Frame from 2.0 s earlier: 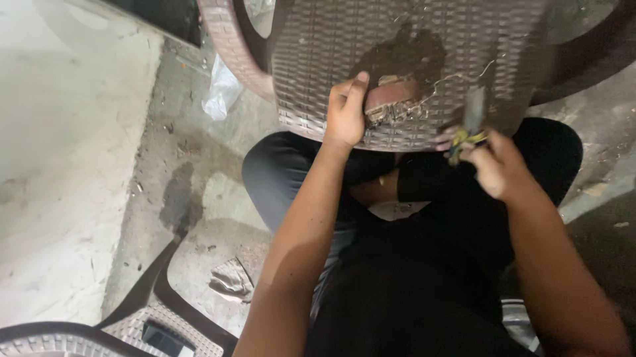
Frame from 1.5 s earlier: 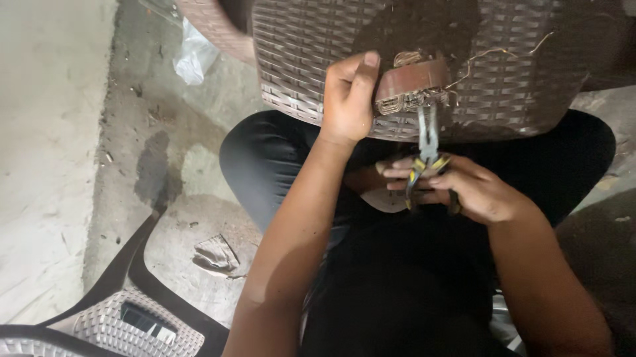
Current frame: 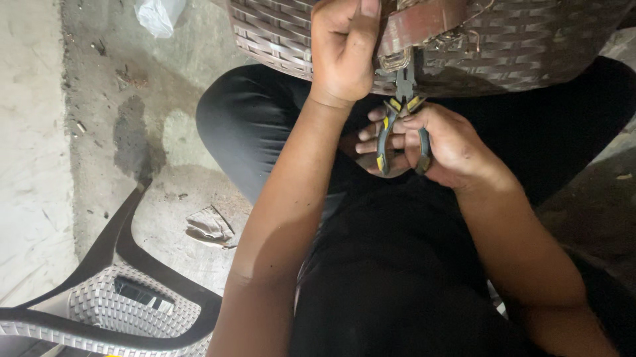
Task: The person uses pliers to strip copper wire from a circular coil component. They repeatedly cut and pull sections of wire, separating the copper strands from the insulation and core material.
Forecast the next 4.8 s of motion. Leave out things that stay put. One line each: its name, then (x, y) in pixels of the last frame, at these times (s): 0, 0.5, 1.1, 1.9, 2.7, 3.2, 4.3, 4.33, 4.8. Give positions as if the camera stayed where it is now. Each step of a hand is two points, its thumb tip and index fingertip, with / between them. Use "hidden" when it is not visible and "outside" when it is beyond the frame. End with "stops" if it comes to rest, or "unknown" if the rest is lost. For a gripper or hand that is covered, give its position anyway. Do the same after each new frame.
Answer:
reddish ring stator with copper windings: (423, 24) (422, 27) (420, 30) (420, 29) (417, 34) (417, 36) (409, 31) stops
yellow and black needle-nose pliers: (405, 105) (412, 111) (415, 112) (417, 101) (418, 109) (405, 119) (411, 97) (414, 96) (404, 104)
left hand: outside/(364, 38) (370, 5)/(367, 37) (370, 8)/(363, 42) (374, 9)/(370, 43) (372, 12)/(368, 42) stops
right hand: (406, 114)/(373, 118) (414, 121)/(393, 126) (417, 120)/(392, 108) (414, 114)/(397, 119) (420, 116)/(404, 126) (410, 124)/(397, 135) (410, 106)/(396, 114) (411, 106)/(397, 114) (408, 117)/(376, 113)

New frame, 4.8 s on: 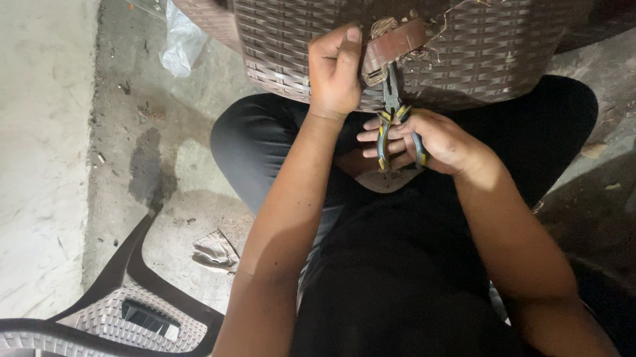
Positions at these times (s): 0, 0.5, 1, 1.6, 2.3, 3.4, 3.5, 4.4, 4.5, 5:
reddish ring stator with copper windings: (395, 47) (392, 38) (391, 23) (387, 30) (392, 37) (398, 33) (398, 34) (401, 16) (400, 17) (405, 13)
yellow and black needle-nose pliers: (395, 114) (389, 107) (386, 109) (384, 115) (394, 113) (388, 109) (386, 109) (390, 103) stops
left hand: (356, 29)/(352, 58) (350, 17)/(352, 56) outside/(357, 32) outside/(363, 12) (361, 3)/(358, 54) (423, 33)/(392, 13) (424, 16)/(395, 7) outside outside outside
right hand: (398, 125)/(369, 125) (392, 118)/(374, 127) (364, 131)/(370, 127) (360, 137)/(370, 132) (381, 132)/(380, 135) (389, 114)/(381, 124) (378, 116)/(378, 125) (370, 128)/(374, 117) stops

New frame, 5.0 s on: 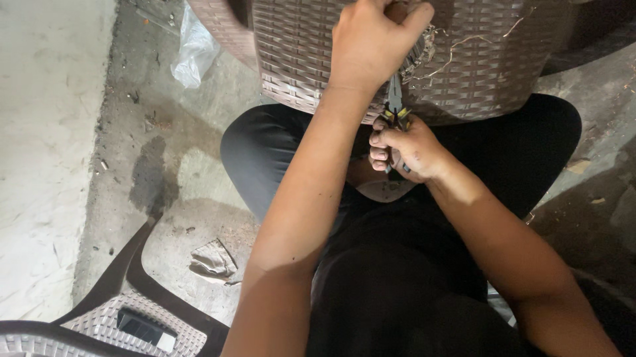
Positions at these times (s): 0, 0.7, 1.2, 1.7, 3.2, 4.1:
reddish ring stator with copper windings: (407, 38) (407, 34) (405, 33) (405, 38) (500, 119) (566, 137)
yellow and black needle-nose pliers: (396, 117) (397, 115) (397, 115) (404, 121) (444, 162) (447, 210)
left hand: (427, 9)/(402, 10) outside outside (424, 20)/(406, 16) (452, 88)/(434, 122) (486, 105)/(431, 162)
right hand: (377, 140)/(381, 131) (377, 140)/(381, 130) (379, 138)/(383, 129) (398, 114)/(388, 124) (436, 164)/(435, 150) (439, 206)/(429, 190)

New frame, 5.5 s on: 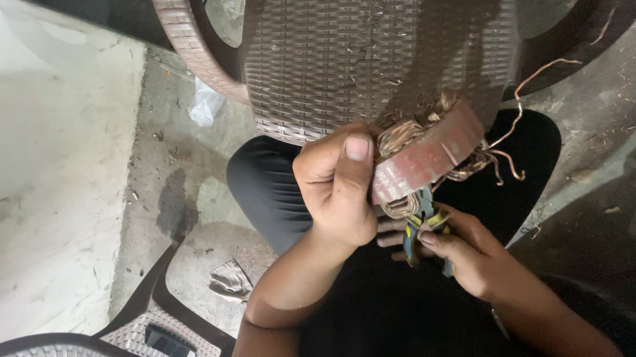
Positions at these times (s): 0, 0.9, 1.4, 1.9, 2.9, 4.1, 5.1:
reddish ring stator with copper windings: (428, 154) (442, 189) (428, 182) (411, 208) (435, 232) (430, 226) (441, 244)
yellow and black needle-nose pliers: (425, 223) (431, 254) (441, 249) (439, 284) (438, 213) hidden (447, 220)
left hand: (361, 137)/(365, 181) (381, 185)/(371, 207) (340, 161)/(360, 205) (274, 172)/(352, 217) (310, 254)/(362, 256) (313, 219)/(353, 252) (324, 256)/(368, 266)
right hand: (426, 233)/(400, 213) (436, 253)/(405, 246) (446, 269)/(415, 256) (457, 292)/(438, 259) (441, 239)/(430, 214) (458, 307)/(449, 284) (434, 242)/(424, 217)

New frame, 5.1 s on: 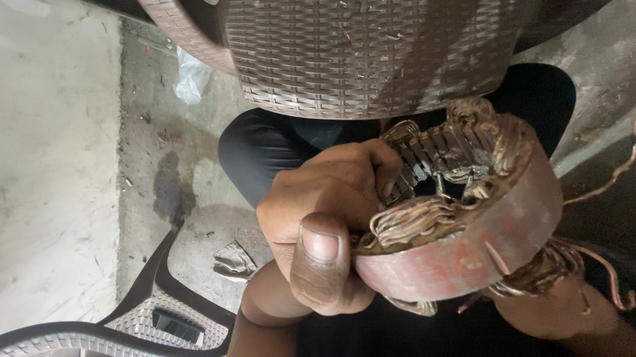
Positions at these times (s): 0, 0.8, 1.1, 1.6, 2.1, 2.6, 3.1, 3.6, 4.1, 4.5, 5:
reddish ring stator with copper windings: (457, 206) (428, 160) (442, 168) (408, 77) (353, 62) (354, 54) (347, 45) (353, 52) (351, 53) (353, 51) (358, 46)
yellow and black needle-nose pliers: (452, 188) (436, 228) (435, 231) (409, 154) (401, 102) (390, 89) (386, 83) (401, 81) (408, 78) stops
left hand: (325, 227)/(374, 237) (291, 120)/(356, 177) (325, 146)/(368, 189) (363, 63)/(371, 95) (349, 47)/(337, 77) (345, 37)/(345, 62) (326, 25)/(336, 27) (339, 33)/(347, 51) (337, 34)/(344, 55) (343, 38)/(351, 53) (359, 36)/(353, 63)
right hand: (439, 212)/(428, 187) (455, 252)/(429, 222) (451, 231)/(434, 228) (424, 157)/(396, 149) (405, 101)/(410, 89) (392, 155)/(425, 69) (395, 134)/(425, 70) (410, 130)/(421, 60) (421, 115)/(426, 79) (431, 119)/(436, 87) (418, 108)/(426, 50)

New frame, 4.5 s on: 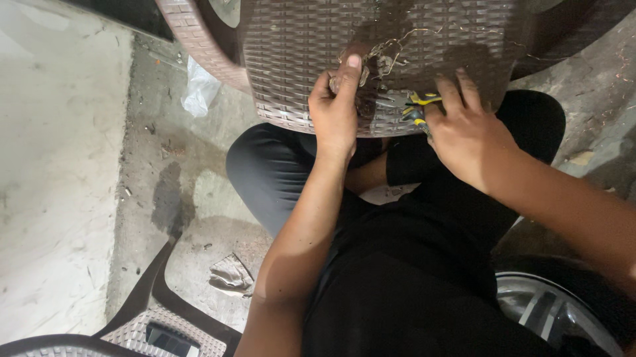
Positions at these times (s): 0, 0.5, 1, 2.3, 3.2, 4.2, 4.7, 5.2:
reddish ring stator with copper windings: (361, 75) (365, 71) (367, 67) (366, 71) (367, 75) (367, 76) (353, 89) (364, 79)
yellow and black needle-nose pliers: (413, 105) (411, 104) (404, 108) (394, 114) (398, 113) (400, 115) (407, 135) (415, 137)
left hand: (351, 63)/(358, 77) (367, 63)/(360, 86) (382, 56)/(359, 19) (382, 47)/(366, 41) (376, 51)/(371, 37) (373, 52)/(371, 36) (333, 53)/(349, 53) (350, 49)/(359, 46)
right hand: (432, 139)/(436, 110) (420, 129)/(428, 77) (410, 137)/(432, 101) (404, 132)/(423, 105) (406, 133)/(419, 107) (407, 134)/(415, 104) (409, 147)/(416, 113) (417, 156)/(426, 131)

